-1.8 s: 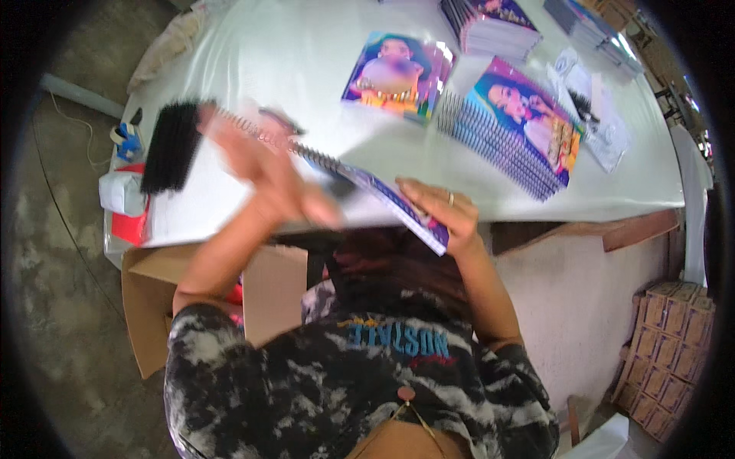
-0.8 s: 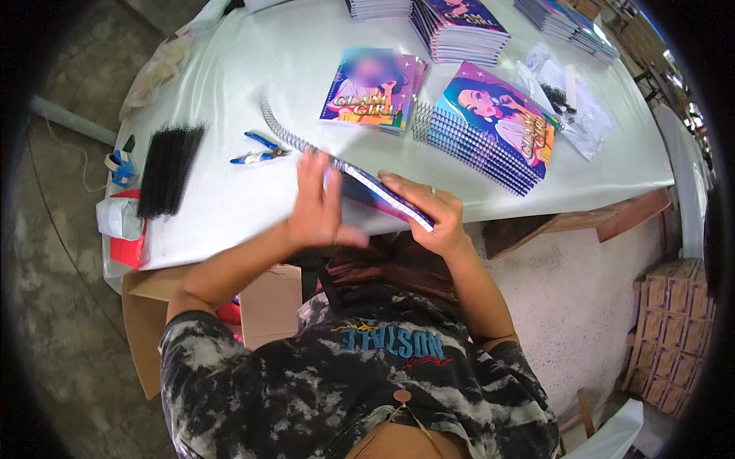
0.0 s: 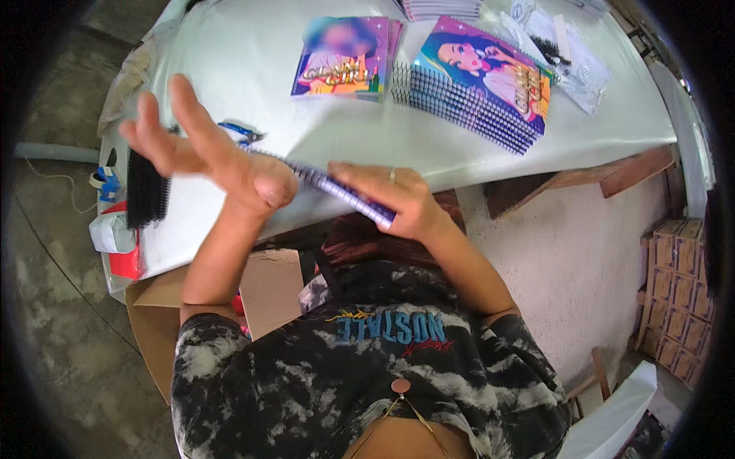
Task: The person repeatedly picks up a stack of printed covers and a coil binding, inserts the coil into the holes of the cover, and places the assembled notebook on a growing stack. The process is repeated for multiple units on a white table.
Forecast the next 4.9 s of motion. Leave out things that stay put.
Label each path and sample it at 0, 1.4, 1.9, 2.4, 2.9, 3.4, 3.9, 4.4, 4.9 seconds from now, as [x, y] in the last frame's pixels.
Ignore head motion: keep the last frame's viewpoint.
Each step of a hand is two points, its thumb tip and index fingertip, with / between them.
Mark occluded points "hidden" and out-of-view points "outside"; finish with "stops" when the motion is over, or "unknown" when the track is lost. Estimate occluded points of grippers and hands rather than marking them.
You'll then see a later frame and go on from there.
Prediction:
Glam Girl notebook: [339, 193] [340, 107] [308, 187] [417, 76] [495, 64] [482, 61] stops
Glam Girl notebook: [341, 56] [341, 56] [341, 56] [341, 56] [341, 56] [329, 76] [328, 143] [332, 141] [352, 131]
black spiral coil: [301, 172] [279, 100] [297, 128] [467, 28] [510, 36] [491, 32] stops
bunch of black spiral coils: [155, 189] [155, 189] [155, 189] [155, 189] [155, 189] [155, 189] [155, 189] [151, 173] [167, 153]
left hand: [322, 167]/[239, 114] [261, 174]/[275, 141] [278, 134]/[282, 123] [355, 18]/[349, 2] [429, 39]/[420, 52] [314, 140]/[326, 116] [297, 160]/[285, 133] [177, 174]/[167, 185] [144, 157]/[153, 143]
right hand: [356, 191]/[341, 168] [274, 183]/[244, 117] [297, 142]/[307, 123] [563, 91]/[592, 79] [541, 109]/[549, 104] [384, 147]/[388, 103] [374, 148]/[370, 128] [388, 141]/[380, 121] [402, 142]/[394, 119]

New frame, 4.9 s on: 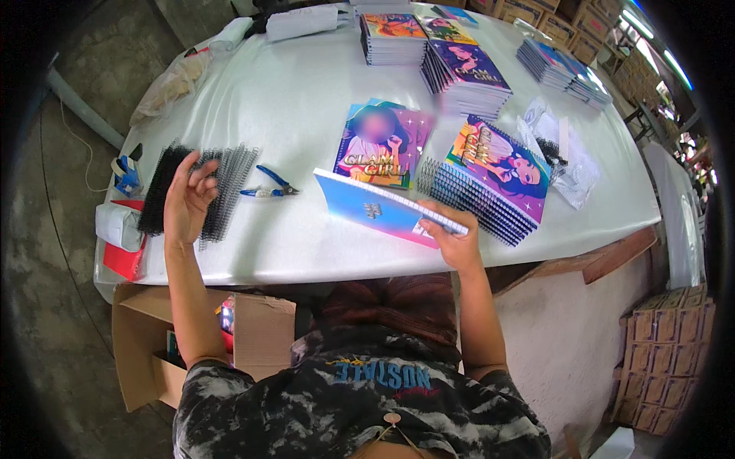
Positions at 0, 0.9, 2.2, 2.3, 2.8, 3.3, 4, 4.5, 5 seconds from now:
Glam Girl notebook: [388, 210] [388, 206] [383, 222] [380, 224] [377, 232] [377, 239] [386, 262] [381, 256] [378, 259]
black spiral coil: [202, 201] [300, 178] [319, 182] [318, 191] [319, 196] [298, 182] [321, 223] [311, 196] [324, 218]
left hand: [184, 170]/[195, 159] [316, 154]/[311, 185] [318, 192]/[319, 172] [318, 195]/[320, 172] [321, 200]/[329, 162] [339, 259]/[317, 194] [351, 306]/[343, 241] [368, 285]/[339, 213] [334, 233]/[361, 219]
right hand: [422, 225]/[419, 205] [427, 219]/[425, 199] [420, 238]/[413, 216] [421, 239]/[412, 218] [420, 242]/[410, 225] [406, 255]/[404, 237] [403, 265]/[400, 248] [395, 264]/[390, 247] [396, 260]/[389, 238]

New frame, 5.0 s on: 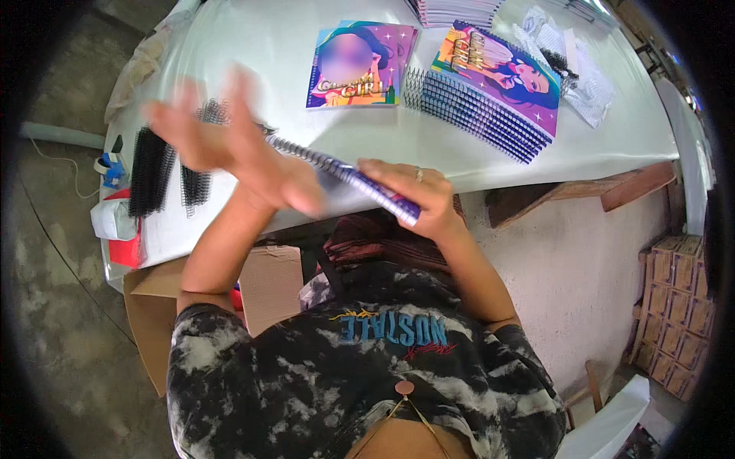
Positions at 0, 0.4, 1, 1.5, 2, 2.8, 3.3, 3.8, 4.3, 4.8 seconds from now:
Glam Girl notebook: [356, 186] [366, 173] [308, 138] [395, 227] [394, 186] [503, 75] [497, 73] stops
Glam Girl notebook: [357, 67] [357, 67] [357, 67] [357, 67] [357, 67] [357, 67] [342, 90] [374, 144] [378, 138] [385, 133]
black spiral coil: [301, 153] [290, 126] [306, 126] [379, 149] [407, 159] [492, 101] [483, 97] stops
black spiral coil: hidden hidden hidden hidden hidden hidden hidden hidden [206, 154] [193, 170]
left hand: [313, 166]/[348, 149] [378, 226]/[367, 158] [395, 213]/[370, 149] [345, 153]/[351, 140] [380, 143]/[381, 128] [439, 48]/[429, 54] [323, 133]/[334, 109] [307, 154]/[300, 118] [219, 168]/[208, 168] [196, 134]/[205, 117]
right hand: [384, 185]/[370, 162] [373, 181]/[363, 154] [366, 183]/[355, 145] [389, 162]/[389, 153] [395, 162]/[413, 149] [535, 128]/[554, 118] [461, 169]/[488, 139] [416, 156]/[415, 144] [418, 150]/[412, 132] [428, 143]/[423, 117]

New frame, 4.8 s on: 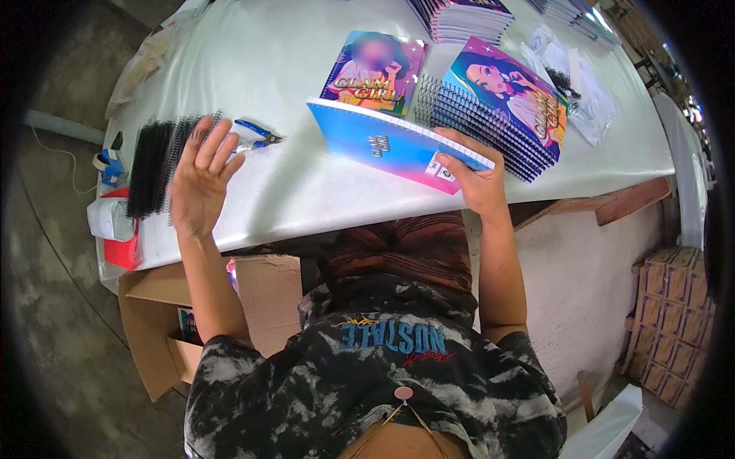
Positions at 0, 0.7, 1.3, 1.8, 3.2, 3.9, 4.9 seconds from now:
Glam Girl notebook: [396, 147] [403, 147] [411, 155] [401, 169] [399, 196] [389, 195] [357, 154]
black spiral coil: [193, 178] [296, 108] [318, 106] [310, 99] [309, 147] [370, 173] [359, 141]
left hand: [197, 139]/[207, 122] [303, 95]/[307, 113] [319, 113]/[321, 95] [354, 188]/[333, 112] [367, 254]/[369, 185] [394, 226]/[368, 142] [402, 261]/[386, 185]
right hand: [439, 160]/[435, 133] [448, 160]/[444, 135] [440, 170]/[432, 147] [440, 186]/[426, 161] [415, 213]/[406, 195] [403, 198]/[394, 173] [383, 194]/[380, 151]

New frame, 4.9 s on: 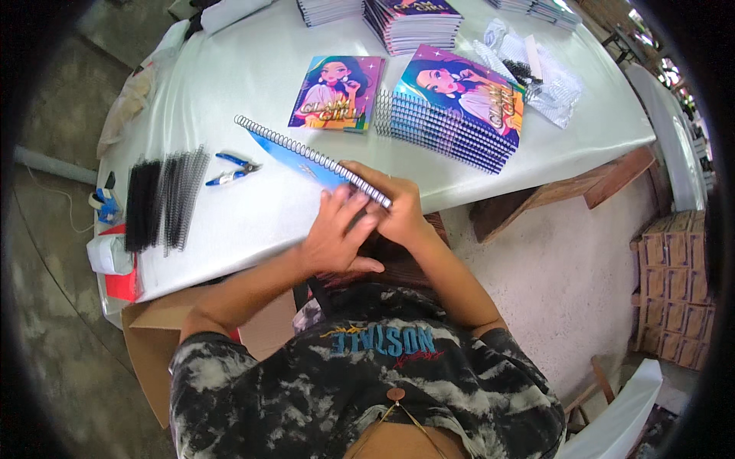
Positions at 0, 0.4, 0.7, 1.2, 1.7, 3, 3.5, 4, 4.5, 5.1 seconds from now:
Glam Girl notebook: [316, 168] [316, 218] [335, 203] [430, 112] [469, 88] [463, 86] stops
Glam Girl notebook: [336, 93] [336, 93] [336, 93] [336, 93] [336, 93] [346, 166] [342, 165] [358, 154] [370, 152] [374, 153]
black spiral coil: [312, 156] [272, 155] [345, 149] [479, 74] [479, 59] stops
black spiral coil: hidden hidden hidden hidden hidden hidden [180, 205] [173, 193] [275, 131] [255, 124]
left hand: [379, 265]/[351, 194] [247, 175]/[263, 167] [312, 154]/[312, 144] [383, 83]/[374, 58] [410, 76]/[401, 81] [289, 189]/[290, 170] [185, 213]/[185, 214] [168, 181]/[170, 167] [277, 125]/[285, 139] [275, 117]/[275, 111]
right hand: [352, 203]/[344, 164] [292, 189]/[281, 139] [336, 166]/[347, 149] [557, 108]/[576, 94] [518, 124]/[530, 117] [374, 165]/[369, 148] [384, 163]/[379, 149] [400, 161]/[393, 136] [409, 156]/[405, 132] [414, 162]/[406, 143]

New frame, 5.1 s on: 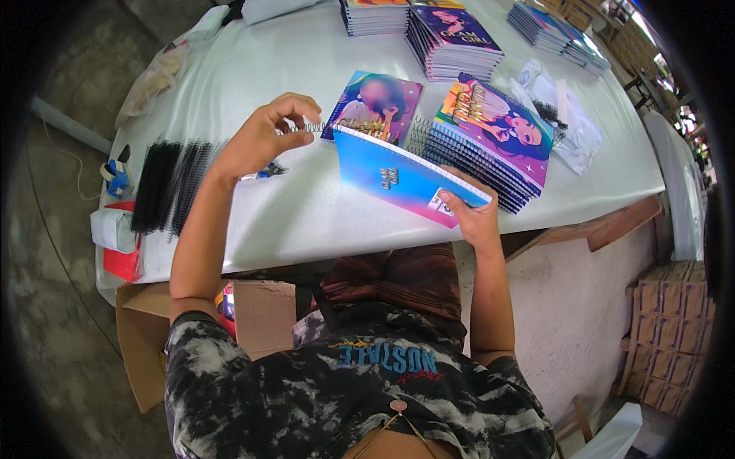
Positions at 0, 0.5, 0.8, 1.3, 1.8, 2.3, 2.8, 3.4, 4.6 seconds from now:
Glam Girl notebook: [404, 179] [394, 189] [388, 199] [387, 217] [377, 224] [359, 240] [368, 223] [349, 206] [352, 218]
black spiral coil: [293, 130] [320, 141] [293, 148] [287, 153] [305, 170] [306, 209] [305, 185] [318, 185] [361, 165]
left hand: [315, 127]/[315, 121] [326, 153]/[332, 132] [344, 184]/[339, 123] [337, 224]/[293, 155] [344, 256]/[324, 186] [331, 213]/[271, 134] [367, 275]/[344, 207] [368, 311]/[389, 259] [330, 169]/[333, 157]
right hand: [442, 193]/[437, 174] [432, 208]/[424, 186] [422, 217]/[417, 194] [414, 231]/[411, 211] [398, 244]/[393, 221] [384, 249]/[376, 229] [391, 236]/[385, 214] [377, 234]/[373, 205] [346, 180]/[354, 164]

